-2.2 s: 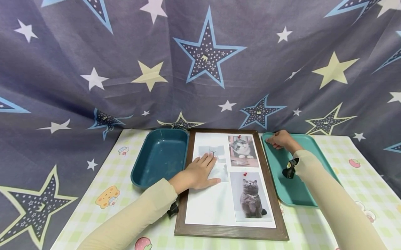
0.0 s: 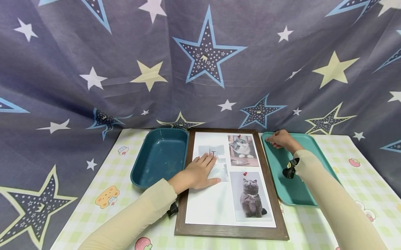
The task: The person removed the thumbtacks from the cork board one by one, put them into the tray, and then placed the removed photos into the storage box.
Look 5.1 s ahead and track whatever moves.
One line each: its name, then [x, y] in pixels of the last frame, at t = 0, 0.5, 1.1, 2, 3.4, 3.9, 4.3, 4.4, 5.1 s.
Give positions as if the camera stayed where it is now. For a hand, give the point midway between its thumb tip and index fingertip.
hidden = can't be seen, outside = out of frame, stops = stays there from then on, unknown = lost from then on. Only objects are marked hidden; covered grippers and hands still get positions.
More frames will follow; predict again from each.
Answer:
right hand: [262, 140] [262, 141] [263, 139] [259, 132] [226, 136] [222, 139] [221, 140] stops

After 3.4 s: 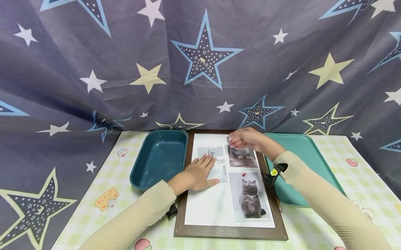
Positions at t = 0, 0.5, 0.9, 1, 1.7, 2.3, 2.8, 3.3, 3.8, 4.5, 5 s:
right hand: [225, 137] [221, 140] [219, 141] [219, 142] [219, 144] [219, 145] [220, 145] [218, 147] [218, 148] [216, 150] [216, 151]

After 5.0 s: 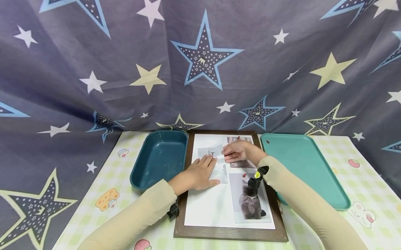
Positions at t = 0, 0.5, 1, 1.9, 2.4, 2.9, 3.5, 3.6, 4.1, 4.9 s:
white cat photo: [212, 165] [212, 164] [211, 164] [212, 165] [212, 165] [212, 164] [212, 165] [212, 165] [212, 164] [205, 156]
right hand: [216, 152] [217, 151] [217, 152] [217, 152] [217, 151] [217, 152] [217, 152] [217, 152] [217, 152] [213, 142]

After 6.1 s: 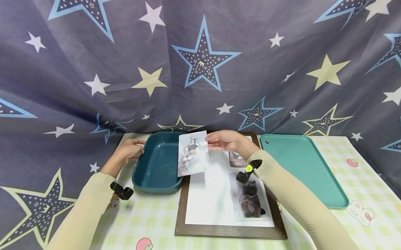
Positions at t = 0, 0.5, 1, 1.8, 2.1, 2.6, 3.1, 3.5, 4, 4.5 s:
white cat photo: [193, 153] [190, 154] [187, 155] [183, 156] [181, 158] [180, 159] [179, 160] stops
right hand: [201, 138] [198, 138] [195, 141] [190, 142] [188, 143] [187, 144] [185, 146] stops

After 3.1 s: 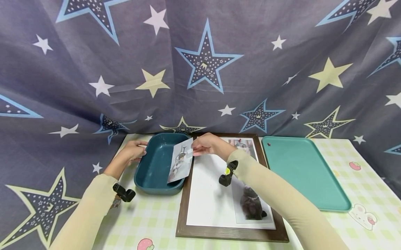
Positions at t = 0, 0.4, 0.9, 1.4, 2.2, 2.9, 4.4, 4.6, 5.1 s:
white cat photo: [181, 160] [180, 161] [179, 161] [178, 161] [176, 160] [174, 160] [169, 160] [167, 160] [165, 161]
right hand: [187, 147] [186, 148] [186, 148] [184, 148] [181, 146] [179, 145] stops

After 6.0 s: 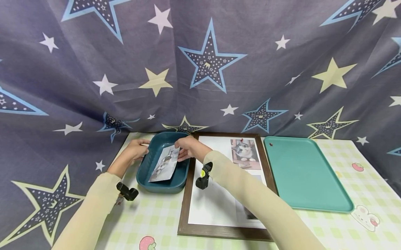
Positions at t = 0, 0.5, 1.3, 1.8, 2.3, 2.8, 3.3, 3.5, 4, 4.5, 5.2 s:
left hand: [145, 146] [146, 146] [145, 147] [145, 147] [146, 147] [145, 147] [145, 147] [145, 147] [146, 147] [168, 133] [227, 146]
right hand: [174, 145] [171, 146] [171, 146] [172, 146] [172, 146] [172, 147] [170, 148] [169, 150] [167, 150] [182, 142] [229, 120]

